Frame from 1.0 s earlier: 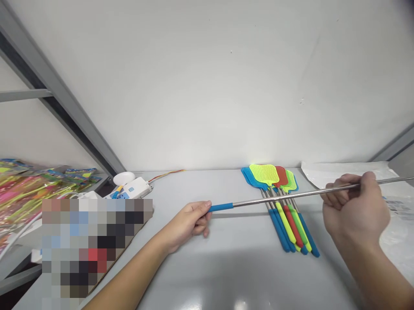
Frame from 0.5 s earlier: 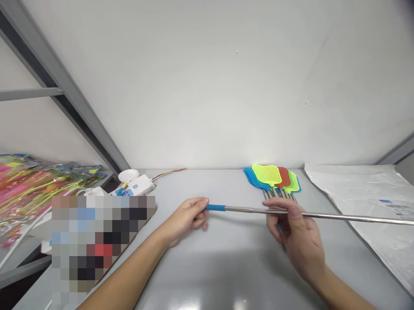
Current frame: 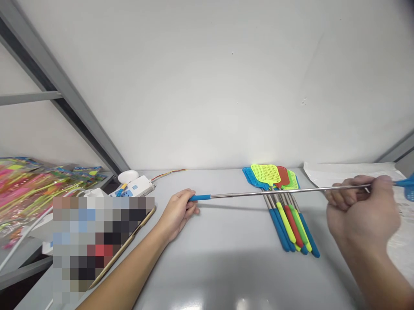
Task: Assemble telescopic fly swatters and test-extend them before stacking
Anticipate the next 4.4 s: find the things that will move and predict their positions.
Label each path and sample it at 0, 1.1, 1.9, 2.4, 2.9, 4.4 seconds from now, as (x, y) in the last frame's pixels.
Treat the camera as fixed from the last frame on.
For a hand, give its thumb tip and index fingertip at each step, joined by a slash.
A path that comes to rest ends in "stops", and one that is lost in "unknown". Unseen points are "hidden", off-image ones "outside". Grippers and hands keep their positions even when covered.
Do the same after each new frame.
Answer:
blue telescopic fly swatter: (317, 189) (302, 206) (302, 232) (312, 246) (260, 177) (282, 199)
left hand: (198, 191)/(193, 202) (214, 202)/(199, 224) (232, 215)/(219, 241) unknown
right hand: (373, 176)/(356, 186) (309, 201)/(302, 173) (307, 208)/(271, 194) (284, 217)/(253, 203) (258, 203)/(256, 202) (274, 202)/(291, 194)

